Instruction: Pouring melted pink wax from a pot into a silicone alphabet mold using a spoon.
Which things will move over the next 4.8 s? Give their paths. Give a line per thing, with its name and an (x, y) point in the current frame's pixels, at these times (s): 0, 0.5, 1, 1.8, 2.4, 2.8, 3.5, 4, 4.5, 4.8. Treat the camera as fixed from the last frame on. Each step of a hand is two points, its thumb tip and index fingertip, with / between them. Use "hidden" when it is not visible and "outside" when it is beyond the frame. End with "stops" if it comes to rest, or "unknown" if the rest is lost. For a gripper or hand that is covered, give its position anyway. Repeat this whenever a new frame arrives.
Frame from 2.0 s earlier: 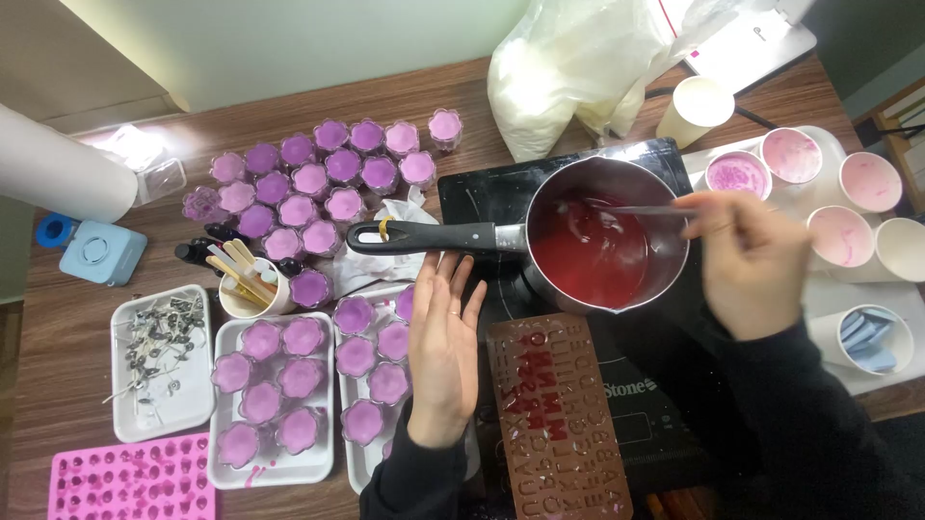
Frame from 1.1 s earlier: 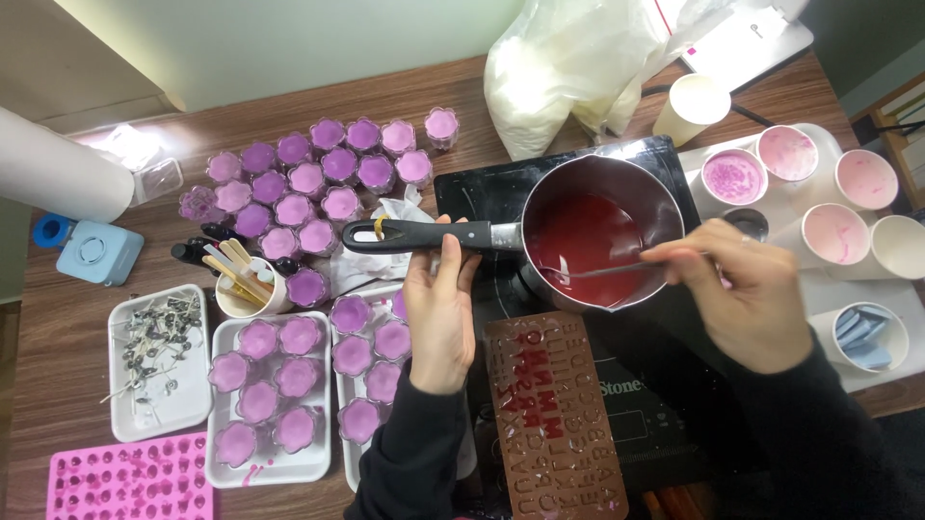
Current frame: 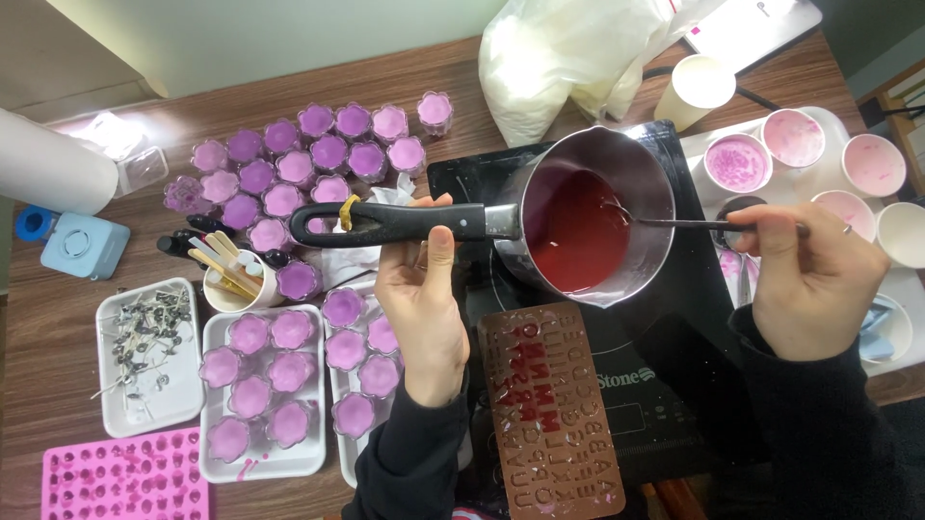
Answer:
steel saucepan with black handle: (594, 217) (591, 216) (579, 211) (577, 213) (557, 214) stops
long-handled small metal spoon: (701, 225) (647, 246) (648, 225) (652, 224) (655, 230) (663, 279) (661, 350) (660, 365) stops
left hand: (444, 231)/(428, 204) (438, 230)/(425, 204) (422, 223)/(420, 205) (425, 237)/(421, 210) (443, 294)/(454, 255) (438, 353)/(474, 295) (463, 378)/(485, 315) (468, 370)/(492, 315) (460, 370)/(489, 322) (458, 366)/(489, 325)
right hand: (763, 205)/(741, 220) (725, 214)/(695, 231) (754, 204)/(724, 222) (755, 207)/(726, 222) (768, 214)/(739, 233) (785, 261)/(751, 282) (763, 327)/(732, 345) (751, 333)/(721, 354) stops

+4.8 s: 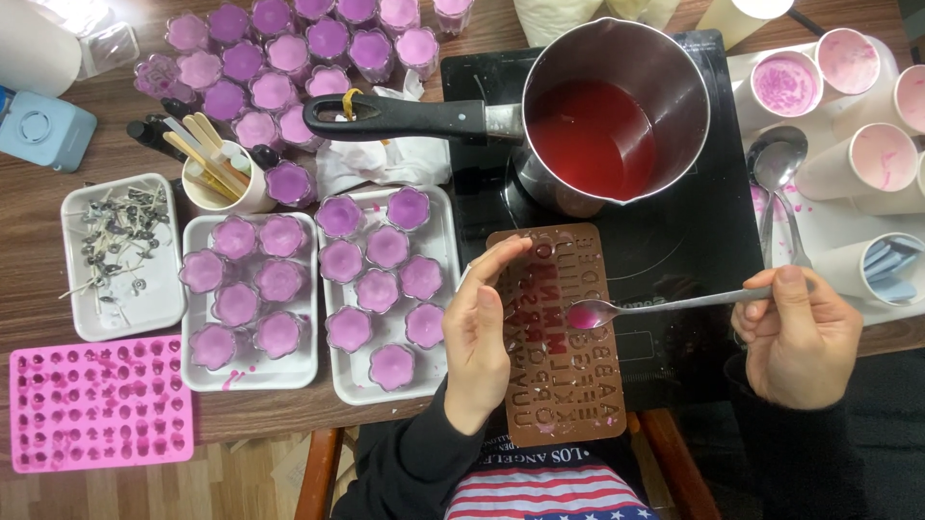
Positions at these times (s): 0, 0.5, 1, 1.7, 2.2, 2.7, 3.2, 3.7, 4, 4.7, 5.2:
long-handled small metal spoon: (687, 302) (692, 305) (694, 290) (694, 287) (700, 303) (692, 331) (690, 331) (678, 338) (685, 338) (698, 175) (684, 157)
left hand: (489, 283)/(520, 245) (484, 283)/(520, 246) (474, 283)/(513, 246) (473, 277)/(512, 241) (471, 280)/(510, 244) (470, 278)/(509, 242) (470, 279)/(509, 241) (467, 280)/(506, 242) (463, 281)/(502, 243) stops
right hand: (790, 269)/(753, 291) (798, 273)/(760, 294) (810, 256)/(768, 282) (799, 257)/(759, 283) (807, 285)/(769, 304) (789, 343)/(764, 331) (796, 354)/(770, 334) (753, 357)/(745, 349) (771, 360)/(760, 351) (788, 149)/(747, 177) (816, 136)/(778, 162)

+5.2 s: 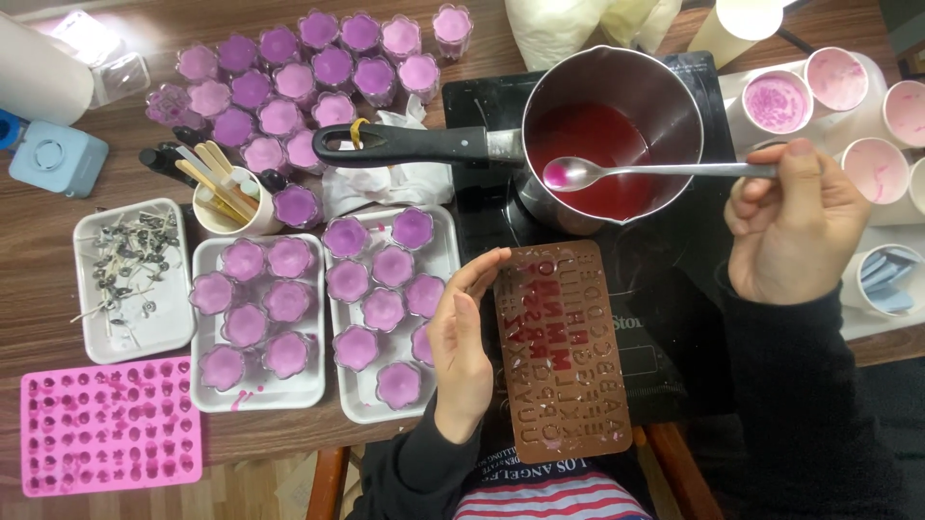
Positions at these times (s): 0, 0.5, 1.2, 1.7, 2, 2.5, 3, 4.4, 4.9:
long-handled small metal spoon: (672, 170) (701, 264) (707, 310) (722, 299) (753, 221) (683, 182) (653, 197) (681, 295) (678, 289)
left hand: (462, 291)/(497, 257) (462, 293)/(493, 255) (454, 290)/(491, 253) (449, 290)/(486, 251) (447, 291)/(484, 253) (458, 292)/(489, 255) (464, 295)/(492, 257) (478, 293)/(486, 244) (473, 295)/(482, 245)
right hand: (795, 150)/(761, 175) (838, 224)/(793, 256) (812, 284)/(768, 305) (861, 261)/(818, 293) (917, 206)/(870, 242) (761, 181)/(733, 189) (732, 169)/(699, 187) (798, 279)/(760, 296) (780, 269)/(744, 288)

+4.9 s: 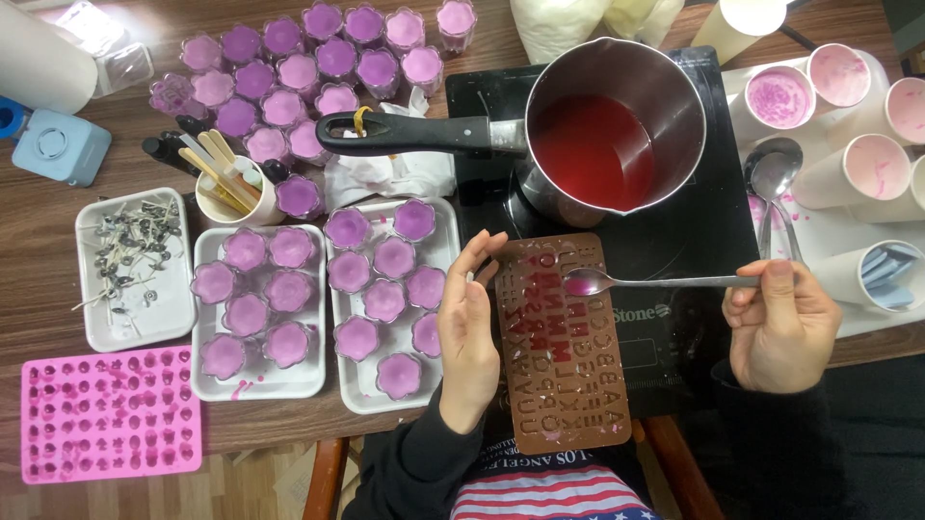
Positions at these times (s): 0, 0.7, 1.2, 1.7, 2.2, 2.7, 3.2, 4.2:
long-handled small metal spoon: (679, 282) (679, 283) (685, 273) (684, 278) (687, 280) (732, 250) (696, 165) (655, 172)
right hand: (782, 261)/(746, 280) (781, 264)/(747, 281) (800, 255)/(759, 274) (790, 257)/(752, 275) (797, 259)/(757, 277) (880, 229)/(829, 255) (796, 168)/(750, 181) (781, 165)/(743, 187)

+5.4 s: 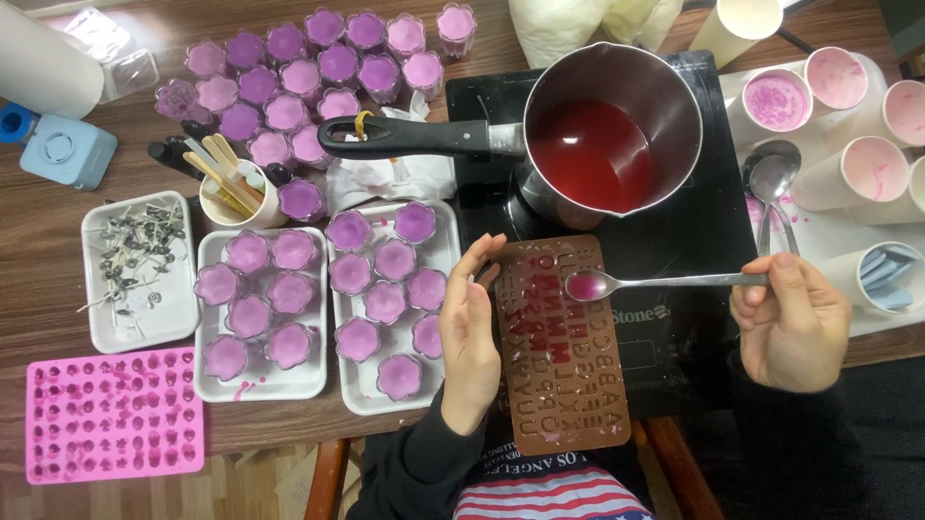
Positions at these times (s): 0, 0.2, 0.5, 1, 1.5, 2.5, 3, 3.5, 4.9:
long-handled small metal spoon: (679, 280) (675, 276) (675, 272) (674, 273) (680, 263) (679, 262) (678, 263) (678, 286) (683, 291)
right hand: (785, 260)/(754, 278) (776, 251)/(744, 270) (775, 248)/(742, 266) (775, 246)/(741, 265) (791, 238)/(755, 259) (788, 236)/(752, 258) (785, 242)/(748, 260) (795, 293)/(762, 283) (813, 279)/(769, 283)

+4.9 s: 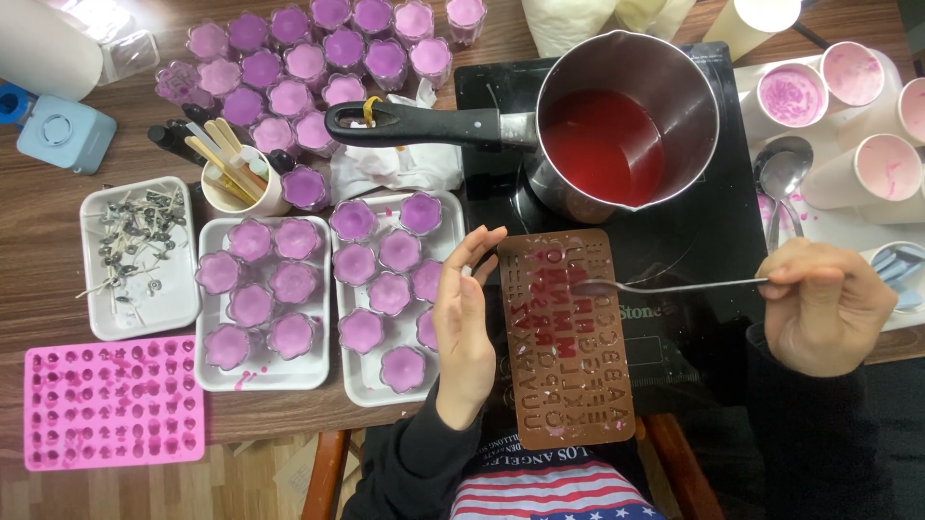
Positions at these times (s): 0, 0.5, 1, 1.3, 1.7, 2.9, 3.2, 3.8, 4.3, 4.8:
long-handled small metal spoon: (691, 286) (684, 262) (680, 269) (687, 257) (688, 272) (681, 272) (682, 252) (694, 252) (686, 259) (735, 253)
right hand: (825, 276)/(780, 279) (808, 250)/(765, 254) (799, 257)/(758, 261) (818, 249)/(776, 260) (821, 255)/(776, 261) (808, 254)/(765, 263) (806, 238)/(764, 249) (838, 243)/(792, 256) (821, 254)/(777, 255) outside/(867, 270)

